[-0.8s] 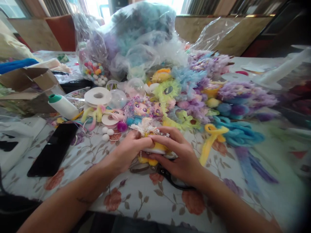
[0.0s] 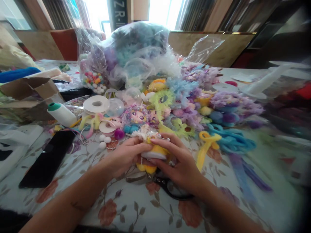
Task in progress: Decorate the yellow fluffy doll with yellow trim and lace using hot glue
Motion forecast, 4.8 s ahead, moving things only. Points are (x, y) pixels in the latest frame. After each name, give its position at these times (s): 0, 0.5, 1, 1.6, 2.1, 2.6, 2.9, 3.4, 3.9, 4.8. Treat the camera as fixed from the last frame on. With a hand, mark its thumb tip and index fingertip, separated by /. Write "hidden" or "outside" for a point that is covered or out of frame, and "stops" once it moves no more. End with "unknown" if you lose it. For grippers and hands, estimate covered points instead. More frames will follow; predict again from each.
yellow fluffy doll with lace and white base: (153, 150) (153, 148) (153, 149) (152, 150) (150, 150) (149, 150) (148, 150) (157, 146) (163, 142) (163, 144)
left hand: (154, 143)/(152, 144) (162, 157)/(155, 147) (154, 147)/(155, 145) (157, 150)/(153, 147) (154, 152)/(152, 149) (150, 154)/(150, 151) (152, 152)/(150, 148) (151, 146)/(150, 134) (154, 150)/(162, 141) (155, 152)/(165, 149)
right hand: (154, 157)/(151, 141) (156, 156)/(153, 143) (154, 158)/(151, 143) (153, 159)/(151, 144) (151, 159)/(148, 145) (149, 160)/(145, 147) (148, 158)/(145, 145) (156, 152)/(164, 127) (161, 147)/(168, 125) (162, 148)/(162, 129)

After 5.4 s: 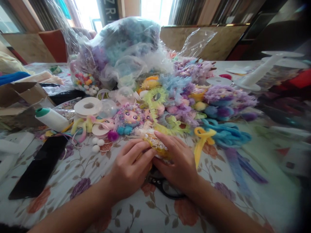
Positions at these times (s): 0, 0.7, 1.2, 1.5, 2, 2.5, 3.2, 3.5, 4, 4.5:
left hand: (150, 156)/(159, 151) (150, 159)/(160, 153) (149, 157)/(156, 150) (150, 158)/(157, 150) (150, 160)/(163, 157) (145, 151)/(147, 143) (147, 158)/(160, 155) (142, 156)/(149, 155) (150, 160)/(163, 156) (146, 155)/(151, 148)
right hand: (154, 149)/(152, 132) (154, 151)/(150, 135) (154, 150)/(153, 133) (154, 151)/(153, 133) (153, 150)/(157, 129) (153, 151)/(158, 125) (153, 151)/(151, 130) (150, 151)/(152, 130) (154, 151)/(157, 125) (152, 149)/(160, 124)

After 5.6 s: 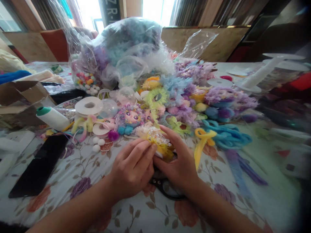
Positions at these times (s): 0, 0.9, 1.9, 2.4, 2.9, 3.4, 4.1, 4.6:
yellow fluffy doll with lace and white base: (156, 142) (157, 142) (159, 140) (148, 143) stops
left hand: (150, 159)/(158, 146) (152, 165)/(160, 155) (158, 156)/(156, 138) (153, 151)/(147, 135) (154, 154)/(145, 134) (155, 155)/(146, 137) (153, 154)/(145, 142) (153, 156)/(146, 139)
right hand: (154, 150)/(158, 127) (155, 152)/(159, 126) (155, 146)/(171, 125) (155, 157)/(158, 130) (156, 148)/(157, 134) (155, 146)/(158, 135) stops

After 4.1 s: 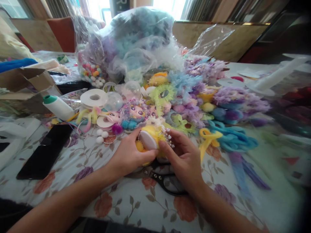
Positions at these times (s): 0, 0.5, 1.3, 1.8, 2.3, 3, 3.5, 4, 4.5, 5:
yellow fluffy doll with lace and white base: (153, 137) (153, 136) (154, 138) (155, 138) (156, 139) (156, 140) stops
left hand: (157, 150)/(149, 137) (156, 152)/(150, 135) (155, 152)/(147, 125) (155, 153)/(147, 126) (154, 152)/(148, 124) (153, 154)/(149, 126) stops
right hand: (160, 141)/(164, 132) (160, 141)/(164, 133) (160, 141)/(164, 132) (162, 141)/(164, 134) (160, 145)/(165, 133) (160, 141)/(163, 143) (162, 142)/(167, 146) (166, 142)/(166, 143) (162, 142)/(166, 145) (164, 141)/(165, 145)

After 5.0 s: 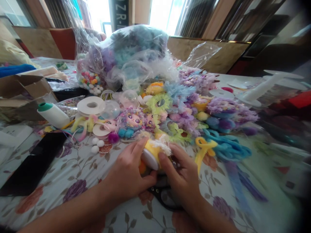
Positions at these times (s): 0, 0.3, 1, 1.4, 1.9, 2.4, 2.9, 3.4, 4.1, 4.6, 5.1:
yellow fluffy doll with lace and white base: (155, 151) (154, 150) (153, 149) (147, 142) (148, 144) (151, 149) (148, 145) (155, 154) (152, 152) (150, 154) (151, 154)
left hand: (150, 167)/(147, 137) (149, 163)/(145, 134) (147, 163)/(146, 136) (147, 154)/(138, 130) (149, 156)/(140, 131) (151, 162)/(144, 134) (153, 158)/(144, 137) (157, 172)/(152, 145) (158, 164)/(152, 146) (153, 154)/(154, 145) (154, 152)/(155, 147)
right hand: (160, 151)/(161, 156) (173, 150)/(167, 141) (163, 154)/(160, 155) (208, 129)/(204, 134) (162, 156)/(157, 156) (171, 153)/(167, 154) (159, 154)/(169, 136) (160, 152)/(161, 148) (160, 153)/(160, 146) (156, 154)/(158, 145) (155, 151)/(157, 145)

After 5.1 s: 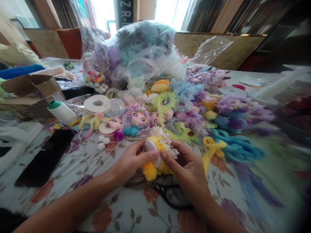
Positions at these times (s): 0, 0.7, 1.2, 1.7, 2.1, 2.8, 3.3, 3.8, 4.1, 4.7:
yellow fluffy doll with lace and white base: (156, 153) (156, 151) (157, 152) (157, 152) (157, 153) (156, 152) (157, 153) (158, 153) (156, 147) (152, 142)
left hand: (160, 150)/(161, 146) (157, 146)/(158, 150) (160, 149)/(161, 145) (159, 148)/(159, 150) (159, 148)/(159, 150) (158, 147)/(160, 146) (159, 149)/(158, 152) (161, 151)/(161, 145) (158, 146)/(155, 138) (159, 150)/(143, 130)
right hand: (162, 149)/(163, 143) (159, 154)/(162, 140) (163, 150)/(163, 144) (162, 150)/(162, 141) (161, 150)/(161, 140) (165, 149)/(163, 141) (163, 150)/(162, 142) (170, 150)/(164, 142) (172, 158)/(176, 148) (167, 154)/(164, 156)

